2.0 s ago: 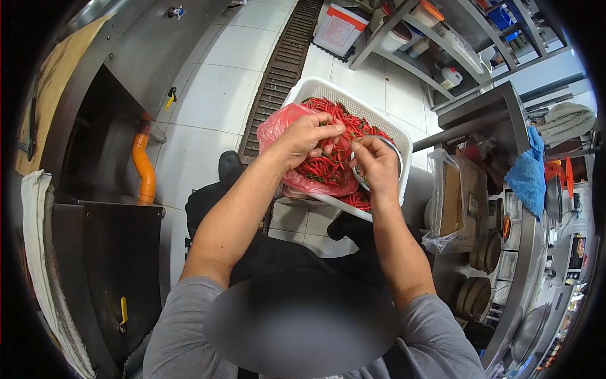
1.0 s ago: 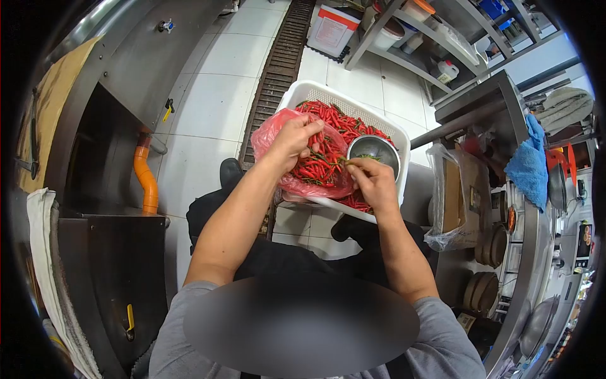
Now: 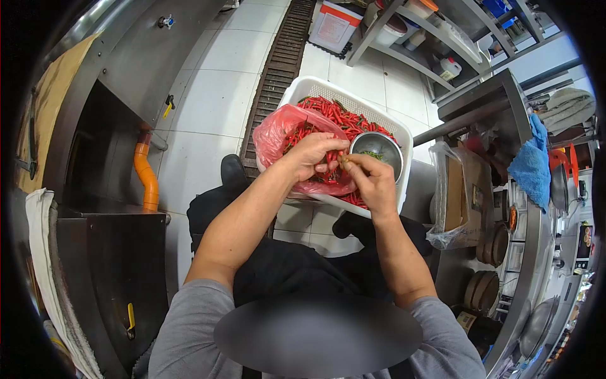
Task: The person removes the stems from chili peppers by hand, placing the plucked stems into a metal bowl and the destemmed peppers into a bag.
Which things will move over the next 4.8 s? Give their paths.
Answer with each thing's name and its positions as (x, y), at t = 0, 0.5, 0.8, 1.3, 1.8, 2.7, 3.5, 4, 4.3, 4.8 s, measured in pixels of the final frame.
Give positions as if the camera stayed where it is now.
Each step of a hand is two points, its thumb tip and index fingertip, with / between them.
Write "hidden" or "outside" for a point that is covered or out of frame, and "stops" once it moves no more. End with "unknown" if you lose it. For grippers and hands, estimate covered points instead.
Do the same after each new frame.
handful of red chili peppers: (331, 157) (342, 163) (339, 163) (284, 110) (287, 111) (324, 147) (329, 149) (283, 111) (286, 113) (290, 119)
left hand: (346, 141)/(345, 149) (357, 163)/(352, 168) (351, 173)/(350, 165) (290, 90)/(294, 96) (299, 97)/(297, 102) (337, 138)/(337, 141) (345, 139)/(344, 141) (287, 92)/(290, 92) (294, 98)/(293, 95) (302, 109)/(302, 104)
right hand: (347, 164)/(347, 160) (364, 156)/(360, 165) (373, 158)/(368, 166) (358, 143)/(359, 138) (330, 138)/(329, 136) (344, 162)/(342, 157) (351, 165)/(351, 159) (378, 156)/(379, 149) (300, 155)/(313, 150) (328, 145)/(330, 147)

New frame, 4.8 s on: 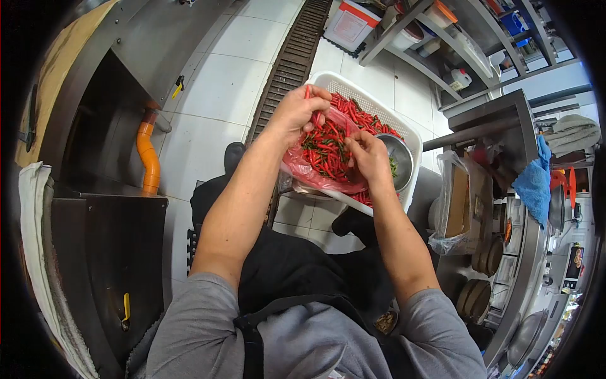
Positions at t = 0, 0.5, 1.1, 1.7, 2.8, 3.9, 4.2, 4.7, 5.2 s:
handful of red chili peppers: (314, 112) (338, 141) (343, 139) (350, 138) (318, 112) (320, 114) (321, 115) (327, 123) (340, 138)
left hand: (328, 104)/(327, 99) (357, 130)/(351, 134) (357, 148)/(349, 151) (367, 152)/(371, 147) (330, 96)/(330, 98) (336, 105)/(335, 104) (336, 106)/(336, 105) (343, 122)/(342, 121) (356, 128)/(355, 128)
right hand: (346, 143)/(348, 145) (359, 151)/(360, 145) (351, 191)/(342, 185) (374, 155)/(368, 153) (386, 157)/(387, 151) (357, 144)/(359, 137) (340, 150)/(342, 142) (371, 135)/(369, 137) (361, 145)/(359, 144)

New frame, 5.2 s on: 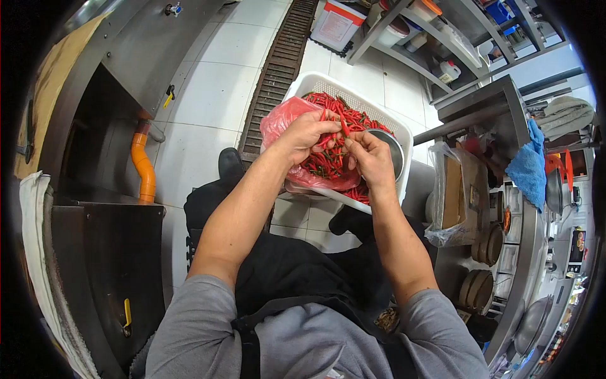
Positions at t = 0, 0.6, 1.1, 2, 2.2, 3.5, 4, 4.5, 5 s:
handful of red chili peppers: (326, 135) (324, 143) (333, 143) (314, 89) (327, 77) hidden hidden hidden hidden
single red chili pepper: (345, 126) (330, 151) hidden hidden hidden hidden hidden hidden hidden
left hand: (341, 124)/(340, 125) (339, 128)/(341, 131) (351, 139)/(351, 138) (329, 84)/(326, 86) (330, 83)/(332, 79) (312, 126)/(313, 119) (314, 132)/(316, 126) (337, 149)/(344, 133) (331, 148)/(320, 135)
right hand: (347, 141)/(345, 141) (340, 151)/(342, 143) (353, 154)/(352, 152) (396, 164)/(394, 155) (410, 164)/(411, 156) (409, 177)/(405, 171) (402, 173)/(399, 167) (397, 175)/(394, 169) (390, 177)/(390, 189)

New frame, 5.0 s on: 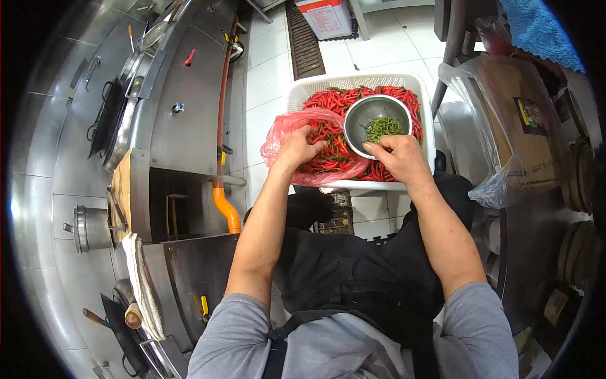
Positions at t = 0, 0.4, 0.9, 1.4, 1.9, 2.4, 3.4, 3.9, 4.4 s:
handful of red chili peppers: (311, 138) (298, 135) (335, 155) (330, 167) (333, 165) (334, 165) (331, 178) (307, 125) (297, 126)
single red chili pepper: hidden hidden hidden (354, 142) (347, 153) (349, 155) (342, 177) hidden hidden
left hand: (323, 143)/(314, 135) (312, 131)/(306, 132) (345, 135)/(345, 142) (349, 163)/(347, 159) (342, 156)/(341, 155) (341, 155)/(340, 157) (340, 163)/(343, 170) (313, 123)/(315, 126) (303, 123)/(303, 125)
right hand: (368, 146)/(386, 157) (368, 147)/(374, 149) (349, 160)/(352, 156) (362, 154)/(363, 154) (357, 163)/(355, 165) (359, 160)/(358, 158) (358, 182)/(347, 177) (374, 136)/(372, 129) (341, 134)/(346, 128)

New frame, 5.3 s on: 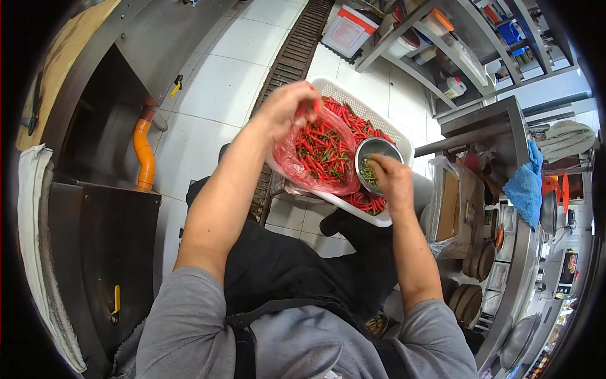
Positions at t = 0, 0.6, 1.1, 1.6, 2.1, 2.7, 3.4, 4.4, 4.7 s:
handful of red chili peppers: (305, 110) (314, 105) (319, 107) (332, 134) (314, 106) (327, 126) (333, 140) (337, 142) (339, 145)
left hand: (316, 95)/(318, 98) (327, 94)/(327, 95) (332, 101)/(330, 102) (350, 122)/(346, 128) (325, 87)/(327, 93) (338, 132)/(336, 133) (350, 129)/(344, 133) (348, 133)/(347, 138) (352, 138)/(351, 143)
right hand: (372, 164)/(372, 154) (322, 140)/(330, 138) (332, 146)/(333, 144) (349, 143)/(347, 140) (385, 164)/(387, 159) (344, 144)/(347, 147) (345, 144)/(345, 141) (357, 152)/(356, 146) (347, 156)/(346, 156)

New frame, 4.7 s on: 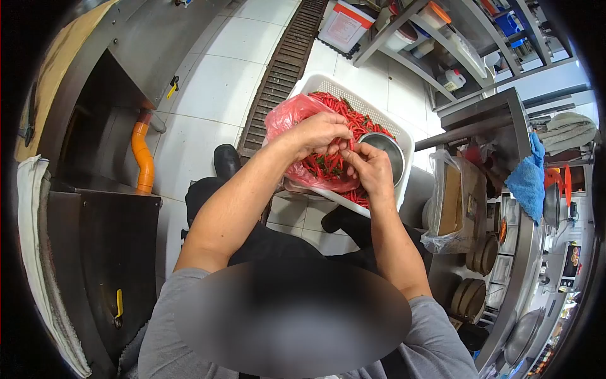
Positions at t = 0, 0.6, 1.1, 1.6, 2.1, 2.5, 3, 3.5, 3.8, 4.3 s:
handful of red chili peppers: (337, 141) (342, 149) (342, 137) (342, 157) (345, 135) (345, 133) (328, 128) (324, 123) (323, 122) (337, 141)
left hand: (350, 134)/(349, 139) (359, 151)/(356, 152) (359, 130)/(356, 133) (355, 144)/(352, 150) (357, 135)/(346, 139) (356, 129)/(351, 134) (341, 123)/(335, 130) (341, 113)/(336, 114) (338, 118)/(334, 117) (348, 145)/(347, 145)
right hand: (345, 153)/(344, 152) (374, 150)/(370, 145) (369, 152)/(364, 149) (358, 169)/(356, 162) (350, 161)/(351, 156) (354, 157)/(351, 152) (359, 165)/(354, 156) (366, 160)/(365, 151) (326, 157)/(328, 155) (354, 138)/(351, 139)

